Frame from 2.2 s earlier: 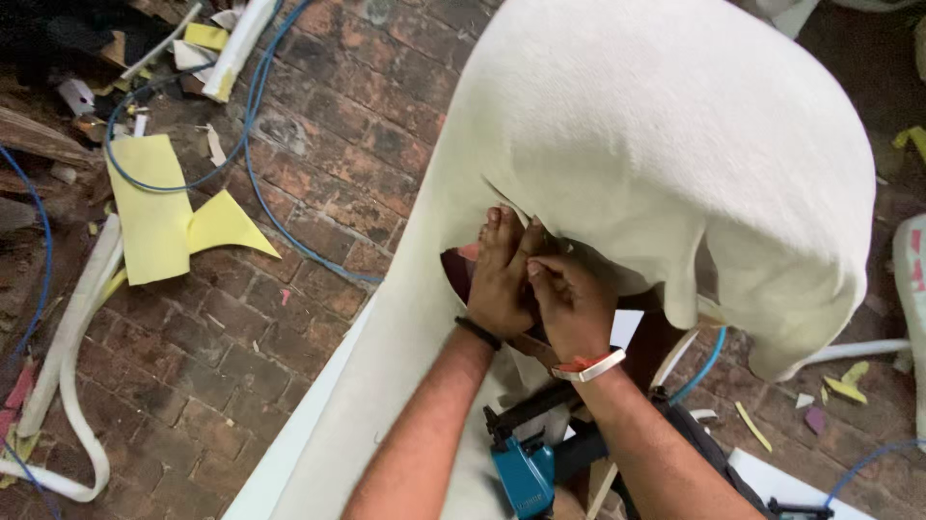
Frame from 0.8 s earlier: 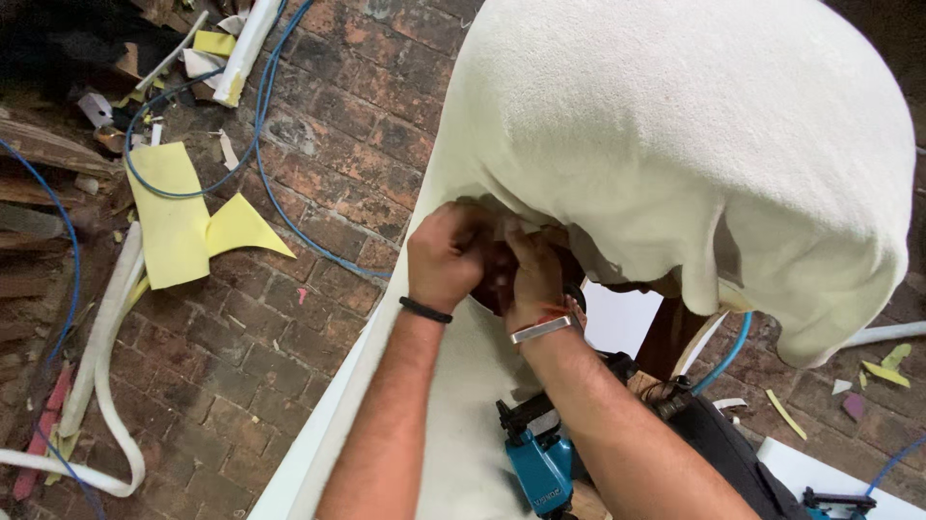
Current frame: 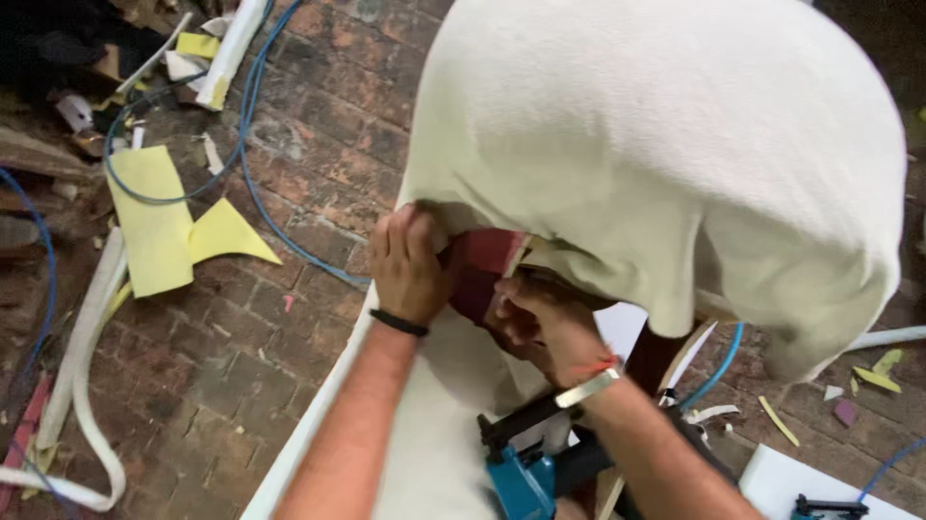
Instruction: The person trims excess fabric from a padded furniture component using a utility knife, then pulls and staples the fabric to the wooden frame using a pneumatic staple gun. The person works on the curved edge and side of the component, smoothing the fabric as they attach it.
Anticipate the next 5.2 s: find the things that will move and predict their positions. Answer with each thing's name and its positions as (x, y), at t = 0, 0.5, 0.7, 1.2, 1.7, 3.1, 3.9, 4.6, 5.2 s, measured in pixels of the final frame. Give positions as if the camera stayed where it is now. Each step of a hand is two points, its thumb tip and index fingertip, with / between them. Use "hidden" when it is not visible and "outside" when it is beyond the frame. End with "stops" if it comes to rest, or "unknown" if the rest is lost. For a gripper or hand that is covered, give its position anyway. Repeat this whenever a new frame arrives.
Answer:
cream upholstery fabric: (535, 181) (498, 187) (493, 180) (484, 172) (472, 171) (498, 156) (500, 154) (508, 139) (498, 151)
left hand: (454, 233)/(429, 210) (489, 228)/(479, 219) (499, 205)/(482, 205) (497, 201)/(484, 210) (502, 177)/(498, 188) (514, 176)/(518, 191) (530, 178)/(507, 179) (555, 174)/(537, 171) (559, 173)/(541, 165)
right hand: (514, 291)/(504, 296) (539, 192)/(452, 157) (542, 184)/(468, 153) (531, 161)/(458, 158) (516, 151)/(462, 165) (516, 148)/(505, 165) (512, 155)/(514, 164) (522, 115)/(517, 121) (571, 162)/(551, 165)

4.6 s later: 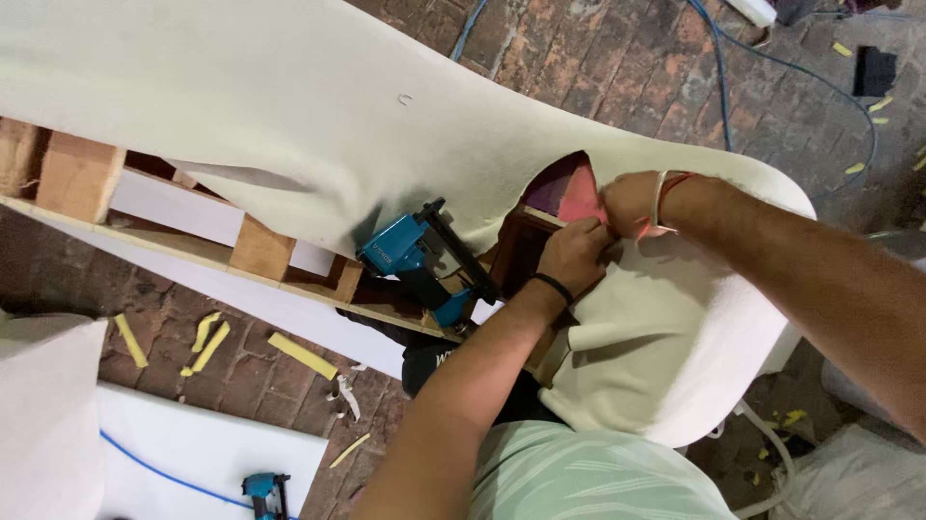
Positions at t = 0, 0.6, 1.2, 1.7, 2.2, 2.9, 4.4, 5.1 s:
cream upholstery fabric: (629, 217) (629, 209) (630, 206) (634, 205) (634, 204) (632, 198) (624, 202) (617, 196)
left hand: (604, 254)/(607, 240) (607, 256)/(614, 243) (604, 239)/(595, 234) (602, 252)/(615, 243) (595, 254)/(609, 245) (621, 189)/(609, 196) (610, 235)/(599, 227) (609, 228)/(604, 218)
right hand: (646, 226)/(637, 223) (626, 264)/(617, 250) (622, 229)/(618, 222) (631, 241)/(616, 211) (641, 236)/(618, 231) (651, 206)/(653, 173) (610, 245)/(610, 216) (624, 259)/(612, 244)

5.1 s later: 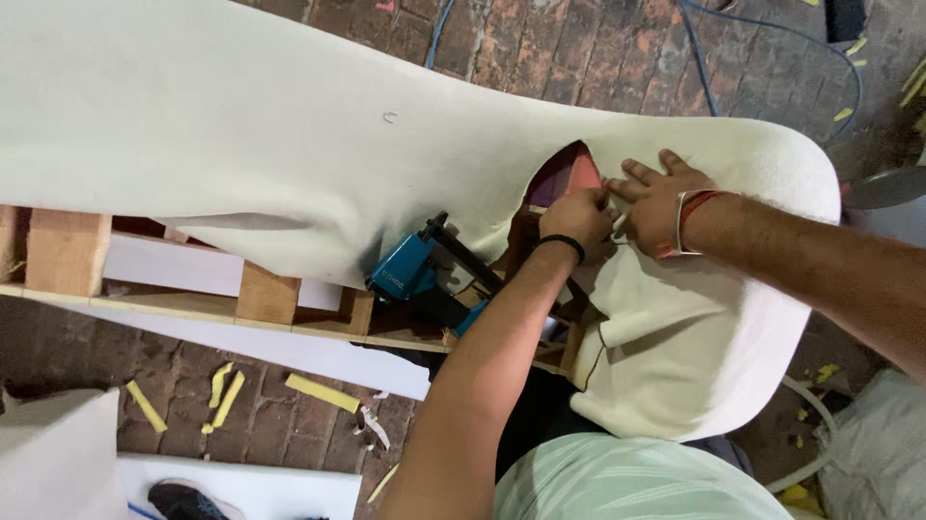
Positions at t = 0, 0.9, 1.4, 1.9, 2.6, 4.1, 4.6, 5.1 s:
cream upholstery fabric: (619, 181) (633, 220) (609, 204) (603, 199) (597, 182) (614, 207) (612, 212) (622, 211)
teal pneumatic staple gun: (427, 274) (427, 274) (427, 274) (431, 282) (438, 281) (522, 295) stops
left hand: (616, 214)/(608, 205) (597, 231)/(583, 231) (579, 227)/(566, 229) (474, 162)/(490, 107) (470, 152)/(486, 97) (653, 131)/(684, 121) (654, 134)/(687, 121) (609, 183)/(664, 141)
right hand: (638, 243)/(622, 230) (607, 308)/(619, 289) (583, 319)/(594, 300) (389, 327)/(421, 293) (382, 302)/(420, 274) (566, 199)/(566, 210) (589, 195)/(577, 202) (583, 218)/(569, 217)

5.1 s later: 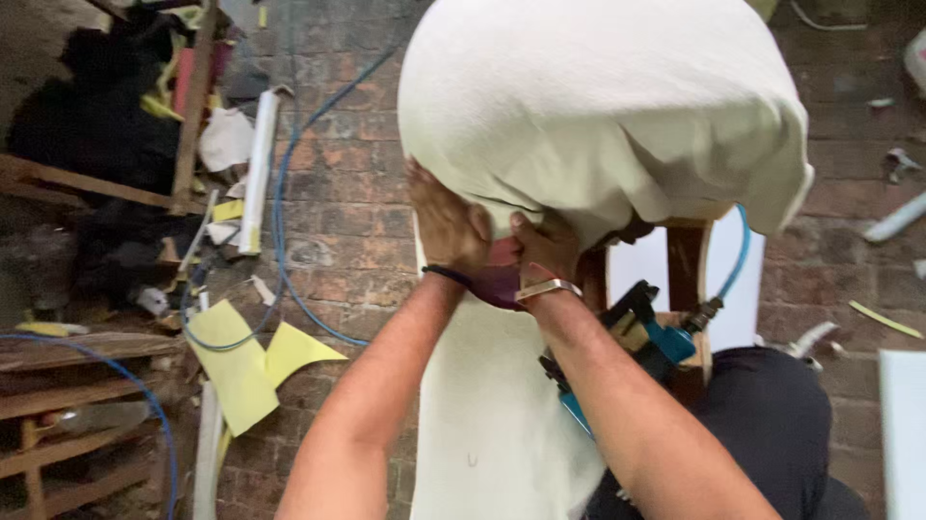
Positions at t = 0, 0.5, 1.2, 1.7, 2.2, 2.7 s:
cream upholstery fabric: (499, 181) (506, 173) (504, 163) (512, 156) stops
teal pneumatic staple gun: (629, 347) (629, 347) (629, 347) (618, 383) (566, 313) (548, 280)
left hand: (475, 202)/(424, 166) (494, 213)/(444, 177) (507, 203)/(492, 201) (524, 195)/(503, 193) stops
right hand: (514, 215)/(516, 228) (515, 209)/(515, 220) (515, 209)/(508, 214) (628, 425)/(608, 334) (581, 317)/(571, 268) (574, 286)/(566, 235)

